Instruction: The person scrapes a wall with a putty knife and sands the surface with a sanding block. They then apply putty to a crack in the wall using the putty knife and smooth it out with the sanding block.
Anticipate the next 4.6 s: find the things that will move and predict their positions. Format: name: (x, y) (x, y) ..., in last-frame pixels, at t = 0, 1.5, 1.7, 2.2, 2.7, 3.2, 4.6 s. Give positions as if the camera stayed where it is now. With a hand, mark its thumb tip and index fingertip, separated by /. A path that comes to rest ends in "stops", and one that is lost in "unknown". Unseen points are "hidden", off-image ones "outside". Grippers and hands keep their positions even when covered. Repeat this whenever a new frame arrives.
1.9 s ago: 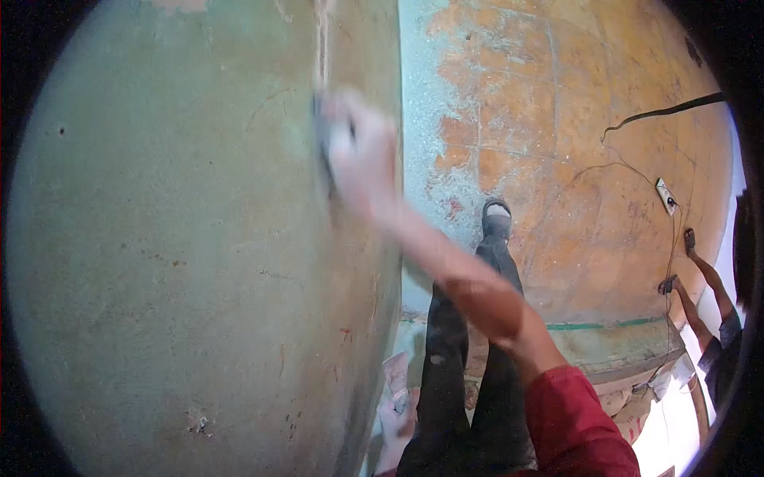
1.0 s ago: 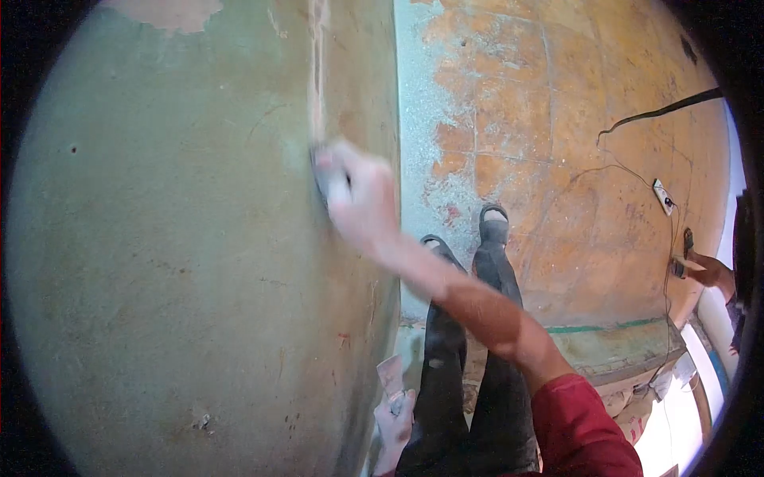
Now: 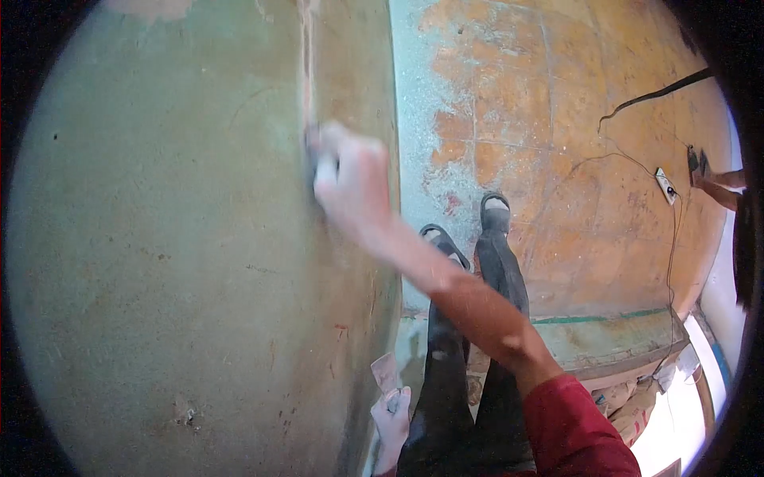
metal putty knife: (387, 380) (454, 449) outside hidden hidden hidden hidden
dark folded sandpaper block: (314, 153) (499, 459) outside hidden hidden hidden hidden
left hand: (403, 387)/(403, 403) (482, 476)/(476, 463) outside unknown
right hand: (315, 159)/(315, 165) (494, 470)/(496, 452) outside unknown

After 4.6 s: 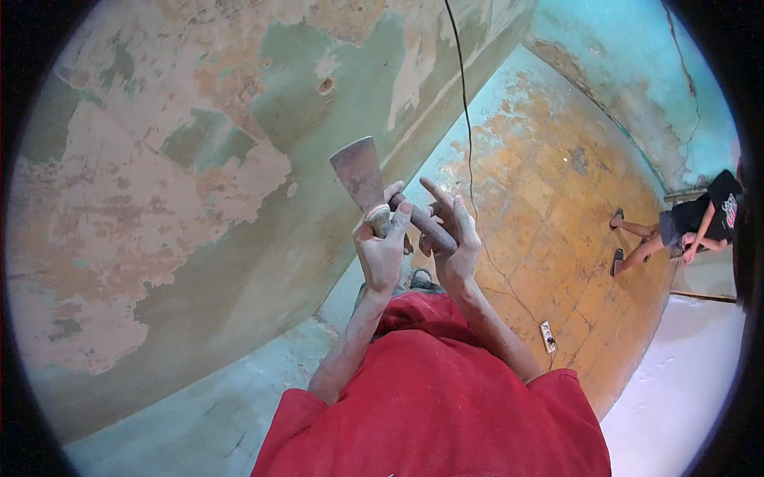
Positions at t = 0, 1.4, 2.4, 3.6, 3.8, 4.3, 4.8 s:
metal putty knife: (366, 191) (335, 293) (331, 297) (333, 292) (330, 294) stops
dark folded sandpaper block: (424, 223) (391, 161) (385, 167) (365, 188) (368, 183) (357, 198) (355, 202)
left hand: (408, 204)/(400, 190) (340, 300)/(333, 304) (337, 306)/(332, 308) (340, 301)/(337, 303) (338, 303)/(336, 306) stops
right hand: (461, 195)/(423, 184) (390, 163)/(397, 159) (380, 172)/(385, 164) (365, 193)/(371, 180) (365, 194)/(371, 180) (358, 203)/(363, 190) (354, 206)/(361, 194)

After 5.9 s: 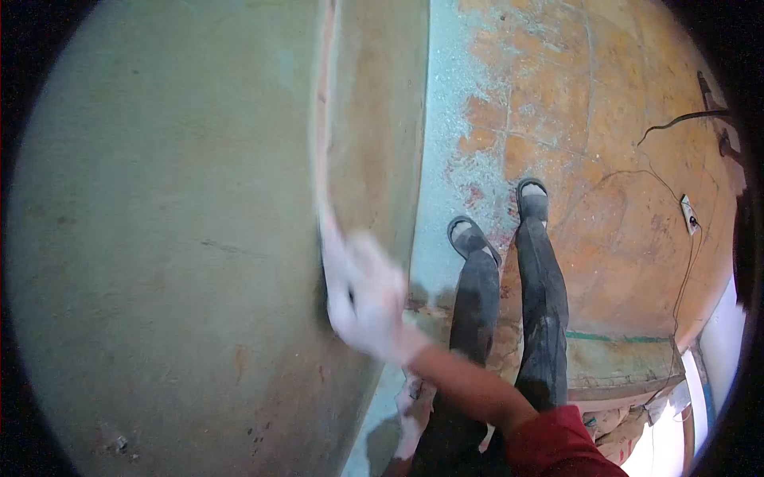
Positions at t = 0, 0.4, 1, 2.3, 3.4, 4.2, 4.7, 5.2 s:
metal putty knife: (413, 382) (403, 366) (405, 368) (411, 366) outside hidden hidden hidden
dark folded sandpaper block: (330, 265) (319, 206) (327, 109) (323, 183) outside hidden outside outside
left hand: (430, 382)/(430, 382) (424, 381)/(425, 384) (423, 383)/(424, 385) (427, 385)/(426, 387) outside unknown
right hand: (339, 261)/(327, 213) (339, 206)/(318, 158) (349, 92)/(328, 51) (333, 177)/(318, 133) outside unknown

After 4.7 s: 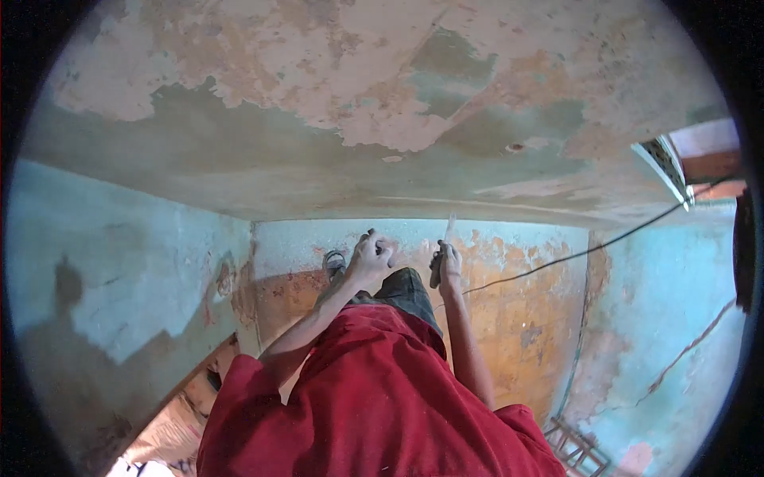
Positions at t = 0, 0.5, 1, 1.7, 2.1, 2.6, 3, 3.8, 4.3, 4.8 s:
metal putty knife: (446, 238) (495, 284) (500, 269) (506, 249) (498, 245) (482, 245) (475, 240) (485, 245) stops
dark folded sandpaper block: (375, 244) (375, 281) (414, 263) (429, 203) (415, 202) (372, 199) (377, 196) (407, 205) stops
left hand: (387, 247)/(383, 242) (381, 274)/(373, 266) (411, 257)/(410, 253) (428, 202)/(421, 201) (410, 199)/(399, 199) (379, 202)/(369, 200) (383, 198)/(369, 199) (400, 202)/(391, 202) (406, 202)/(401, 200) (393, 203)/(386, 201)
right hand: (444, 242)/(437, 242) (490, 275)/(493, 282) (522, 283)/(524, 289) (498, 251)/(499, 254) (489, 247)/(492, 251) (487, 248)/(487, 251) (480, 241)/(479, 245) stops

